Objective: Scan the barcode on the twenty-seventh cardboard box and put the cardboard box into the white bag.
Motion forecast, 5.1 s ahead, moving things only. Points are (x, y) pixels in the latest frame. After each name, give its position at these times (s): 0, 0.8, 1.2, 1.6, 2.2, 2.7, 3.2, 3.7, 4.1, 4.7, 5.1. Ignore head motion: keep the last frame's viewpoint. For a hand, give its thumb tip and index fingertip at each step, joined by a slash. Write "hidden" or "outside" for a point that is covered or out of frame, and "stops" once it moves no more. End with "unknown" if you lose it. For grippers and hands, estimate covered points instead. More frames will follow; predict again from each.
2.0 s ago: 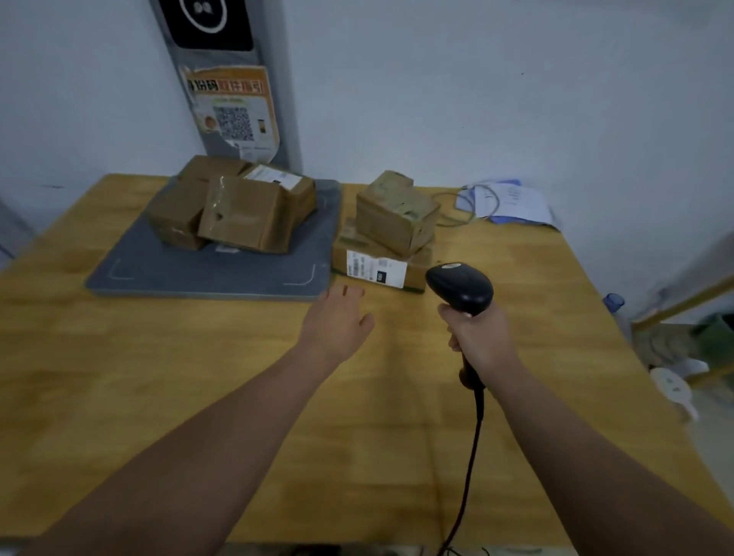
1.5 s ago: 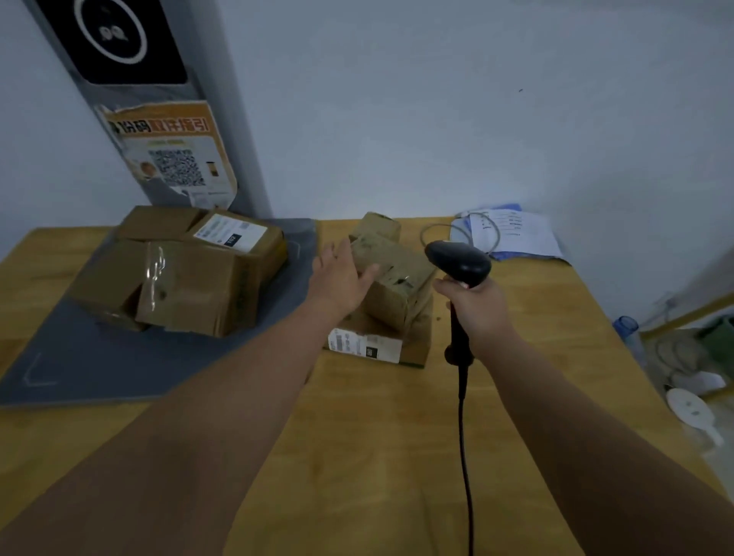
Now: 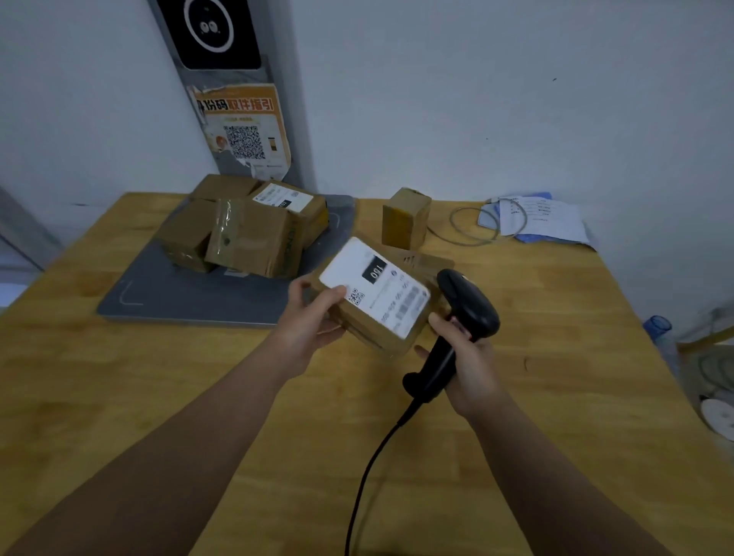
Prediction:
black corded barcode scanner: (455, 332) (435, 332) (434, 343) (395, 382) (397, 388) (399, 386) (372, 394) (115, 539) outside outside outside
cardboard box with 150 label: (374, 295) (380, 412) (342, 376) (334, 370) (334, 366) (335, 365) (306, 381) outside outside outside outside
left hand: (345, 286)/(327, 279) (361, 361)/(367, 332) (339, 338)/(323, 321) (318, 336)/(305, 325) (315, 334)/(298, 322) (313, 334)/(297, 324) (285, 355)/(261, 349) outside outside outside outside
right hand: (426, 321)/(428, 309) (404, 362)/(398, 338) (407, 347)/(411, 349) (373, 386)/(384, 408) (382, 396)/(390, 411) (384, 394)/(388, 404) (349, 399)/(360, 419) outside outside outside outside

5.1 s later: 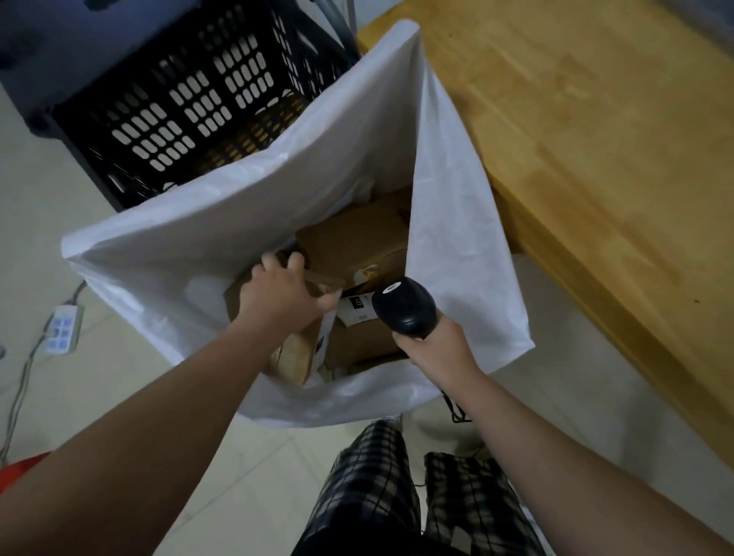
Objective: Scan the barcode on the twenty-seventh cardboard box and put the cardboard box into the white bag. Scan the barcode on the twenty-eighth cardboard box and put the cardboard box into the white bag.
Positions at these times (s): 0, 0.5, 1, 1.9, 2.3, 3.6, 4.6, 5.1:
black corded barcode scanner: (411, 321) (422, 313) (699, 287) outside outside outside outside outside
cardboard box with 150 label: (298, 342) (324, 352) hidden hidden hidden hidden hidden hidden
left hand: (336, 294)/(295, 260) (345, 298)/(330, 276) (591, 213)/(585, 182) outside outside outside outside outside
right hand: (392, 333)/(404, 329) (405, 325)/(415, 320) (656, 290)/(657, 306) outside outside outside outside outside

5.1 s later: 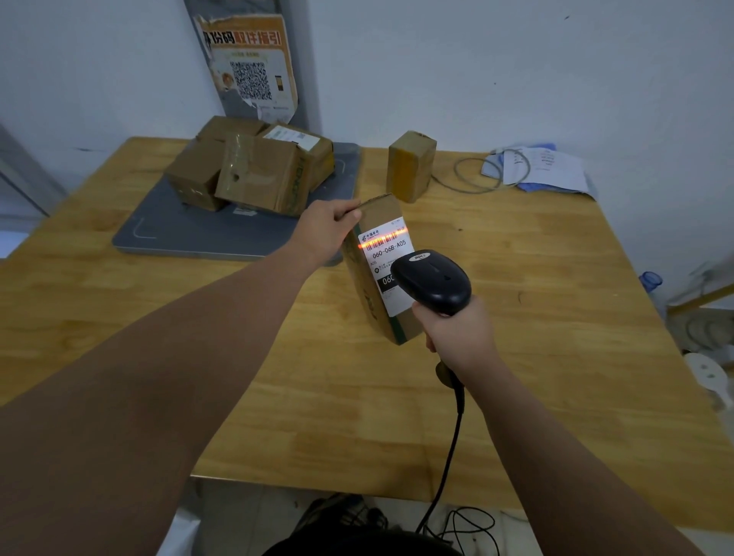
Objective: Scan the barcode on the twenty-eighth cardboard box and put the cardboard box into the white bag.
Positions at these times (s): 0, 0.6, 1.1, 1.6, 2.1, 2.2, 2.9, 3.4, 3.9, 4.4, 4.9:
black corded barcode scanner: (437, 303) (455, 312) (437, 318) (435, 303) (432, 316) (433, 316) (437, 312) (449, 300) (442, 307) (264, 387) (120, 528)
long cardboard box with green tape and 060 label: (382, 269) (411, 327) (384, 296) (378, 288) (374, 288) (374, 287) (372, 274) (364, 268) (361, 278) (135, 386) outside
left hand: (356, 212)/(357, 199) (367, 283)/(352, 286) (372, 237)/(351, 235) (366, 231)/(353, 225) (361, 233)/(345, 224) (361, 232)/(345, 225) (373, 228)/(353, 204) (368, 230)/(347, 198) (359, 234)/(334, 204) (150, 315)/(121, 295) outside
right hand: (416, 310)/(420, 315) (433, 319)/(443, 318) (413, 320)/(415, 307) (416, 317)/(421, 321) (412, 330)/(418, 337) (414, 330)/(419, 337) (416, 323)/(420, 327) (425, 311)/(433, 315) (417, 316)/(422, 319) (236, 412)/(242, 418) outside/(127, 519)

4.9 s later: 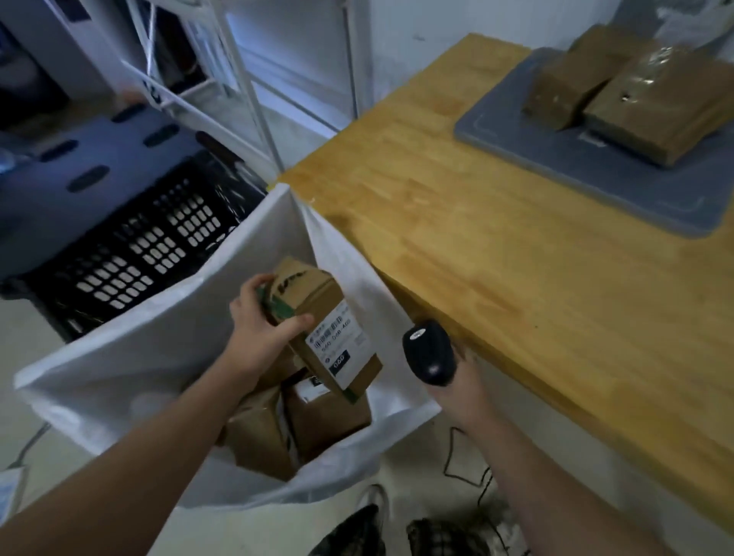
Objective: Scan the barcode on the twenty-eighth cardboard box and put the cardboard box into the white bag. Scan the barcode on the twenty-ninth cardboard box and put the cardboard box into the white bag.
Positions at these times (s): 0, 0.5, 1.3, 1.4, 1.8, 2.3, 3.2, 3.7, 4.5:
black corded barcode scanner: (432, 358) (417, 367) (445, 325) (456, 325) (558, 300) outside outside outside outside
long cardboard box with green tape and 060 label: (322, 329) (313, 342) (360, 405) (375, 400) (364, 416) stops
small yellow-taped cardboard box with 010 label: outside outside outside outside outside outside outside outside (676, 258)
left hand: (315, 316)/(275, 273) (304, 337)/(258, 309) (385, 347)/(357, 334) (379, 340)/(359, 327) (419, 283)/(414, 252) outside outside outside (671, 253)/(656, 225)
right hand: (411, 374)/(429, 354) (417, 382)/(415, 374) (428, 345)/(436, 331) (443, 342)/(447, 334) (533, 316)/(545, 315) outside outside outside outside

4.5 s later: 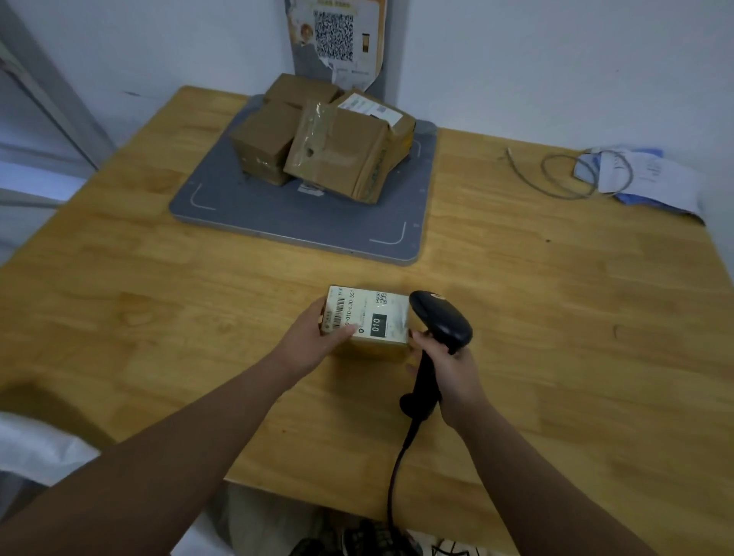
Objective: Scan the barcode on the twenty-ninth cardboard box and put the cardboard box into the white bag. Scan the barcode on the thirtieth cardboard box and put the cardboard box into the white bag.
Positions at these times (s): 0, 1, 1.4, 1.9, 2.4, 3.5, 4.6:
black corded barcode scanner: (436, 342) (409, 331) (418, 339) (380, 352) (153, 513) outside (458, 213)
small yellow-taped cardboard box with 010 label: (367, 321) (359, 332) (363, 329) (322, 345) outside outside hidden
left hand: (356, 323)/(345, 292) (288, 299)/(286, 286) (375, 329)/(326, 297) (344, 354)/(287, 294) outside outside (328, 247)/(319, 222)
right hand: (410, 333)/(411, 331) (386, 332)/(393, 340) (386, 346)/(390, 329) (351, 362)/(355, 355) (122, 549)/(124, 527) outside (421, 230)/(444, 226)

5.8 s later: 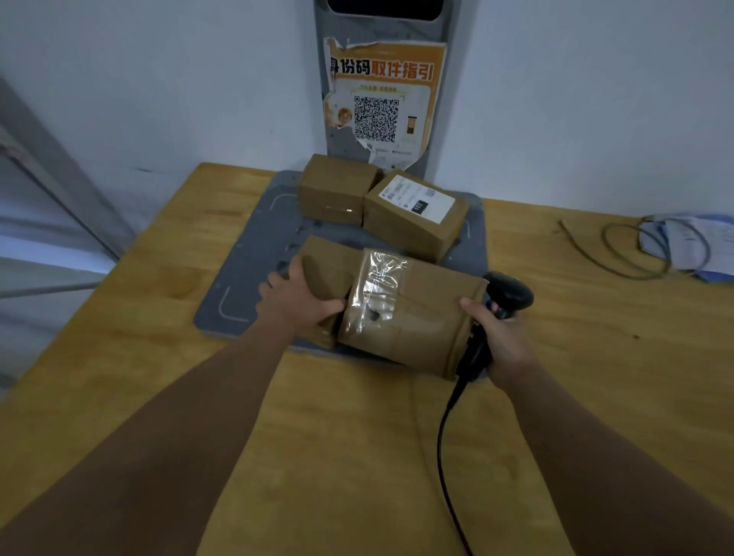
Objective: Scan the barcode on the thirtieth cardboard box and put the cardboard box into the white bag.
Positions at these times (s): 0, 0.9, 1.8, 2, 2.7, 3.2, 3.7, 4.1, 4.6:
black corded barcode scanner: (491, 319) outside outside outside outside outside outside outside outside
cardboard box with red-marked, scribbled label: (325, 284) outside outside outside outside (493, 548) (476, 541) (462, 549) outside
wide cardboard box with shiny clear tape: (411, 312) (580, 545) outside stops
left hand: (345, 300)/(294, 255) outside outside outside outside/(499, 547) outside/(422, 520) outside/(418, 512) outside/(394, 523) outside
right hand: (459, 300)/(463, 291) outside outside outside outside outside outside outside outside

